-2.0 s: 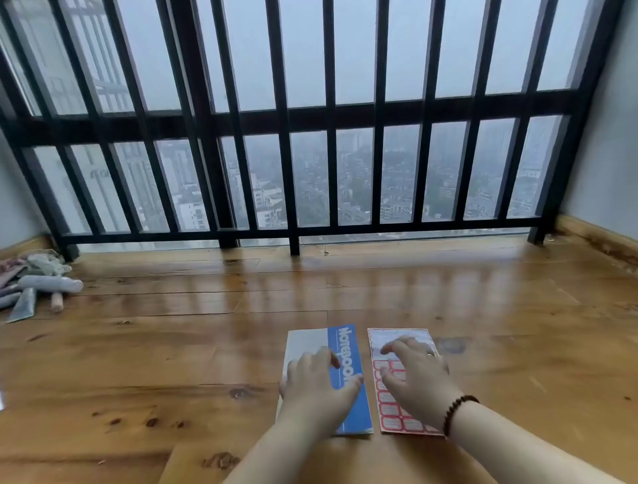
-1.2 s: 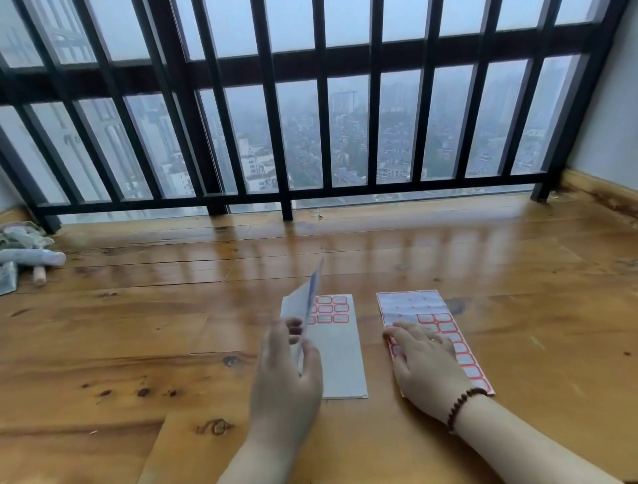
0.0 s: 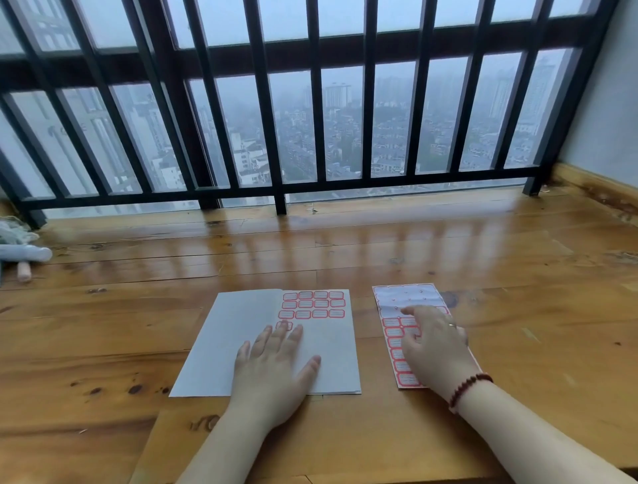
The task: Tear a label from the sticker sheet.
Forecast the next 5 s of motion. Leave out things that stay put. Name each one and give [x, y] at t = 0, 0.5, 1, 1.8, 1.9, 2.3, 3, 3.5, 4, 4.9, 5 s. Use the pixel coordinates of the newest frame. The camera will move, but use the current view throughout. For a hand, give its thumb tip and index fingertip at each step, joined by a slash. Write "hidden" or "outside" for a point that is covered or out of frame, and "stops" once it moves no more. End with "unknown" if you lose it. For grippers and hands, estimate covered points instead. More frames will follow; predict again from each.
sheet of red-bordered labels: [424, 334] [415, 337] [403, 318] [341, 353] [342, 350] [339, 353] [344, 360] [344, 367] [343, 392] [448, 337] [448, 336]
single red-bordered label: [420, 310] [419, 309] [406, 283] [338, 311] [337, 312] [323, 326] [332, 328] [331, 328] [329, 329] [309, 342] [309, 346]
left hand: [313, 351]/[295, 316] [306, 349]/[293, 323] [321, 338]/[316, 315] [322, 335]/[310, 303] [318, 324]/[302, 296] [334, 330]/[331, 310] [337, 334]/[333, 316] [333, 335]/[330, 311] [334, 341]/[327, 320] [301, 331]/[304, 325] [300, 334]/[305, 330]
right hand: [412, 333]/[401, 308] [400, 325]/[435, 295] [410, 295]/[424, 267] [346, 318]/[351, 294] [345, 321]/[348, 303] [338, 333]/[335, 321] [345, 334]/[338, 328] [341, 334]/[332, 324] [347, 322]/[347, 300] [462, 313]/[456, 295] [462, 318]/[460, 293]

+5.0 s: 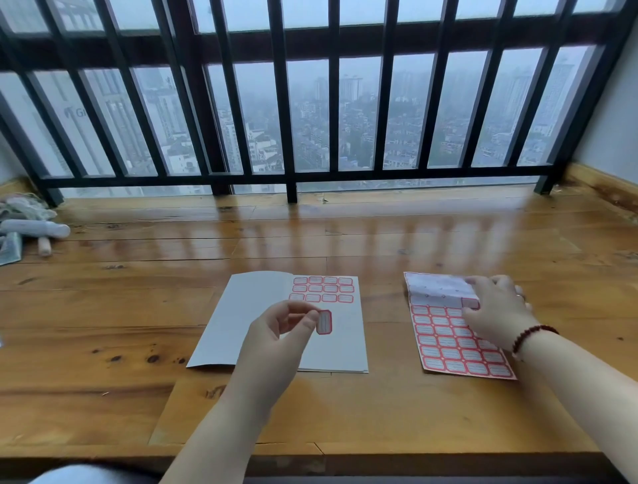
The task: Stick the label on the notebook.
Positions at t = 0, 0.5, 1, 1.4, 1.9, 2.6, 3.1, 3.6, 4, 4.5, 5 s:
single red-bordered label: [324, 321] [335, 361] [333, 335] [325, 312] [316, 314] [312, 316] [311, 316] [311, 315] [311, 315] [314, 315] [317, 314]
left hand: [315, 311]/[320, 307] [338, 345]/[333, 336] [294, 315]/[296, 305] [296, 325]/[298, 321] [303, 313]/[307, 311] [303, 312]/[308, 309] [304, 311]/[308, 310] [306, 312]/[313, 309] [309, 313]/[315, 309] [308, 312]/[314, 309] [330, 329]/[338, 308]
right hand: [469, 308]/[468, 284] [335, 345]/[321, 324] [339, 326]/[329, 311] [334, 304]/[336, 302] [328, 305]/[325, 301] [325, 308]/[320, 307] [327, 308]/[321, 306] [327, 309]/[320, 307] [317, 308]/[319, 305] [319, 308]/[319, 305] [348, 308]/[342, 296]

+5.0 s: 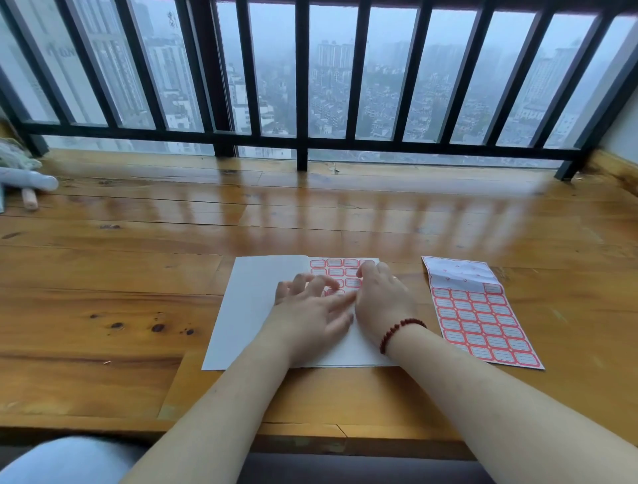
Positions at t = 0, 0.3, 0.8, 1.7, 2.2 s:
left hand: [351, 307]/[358, 286] [345, 305]/[320, 272] [349, 293]/[337, 267] [300, 305]/[281, 278] [292, 293]/[270, 269]
right hand: [366, 286]/[360, 273] [366, 286]/[361, 275] [361, 287]/[358, 278] [358, 318]/[361, 287] [362, 311]/[367, 280]

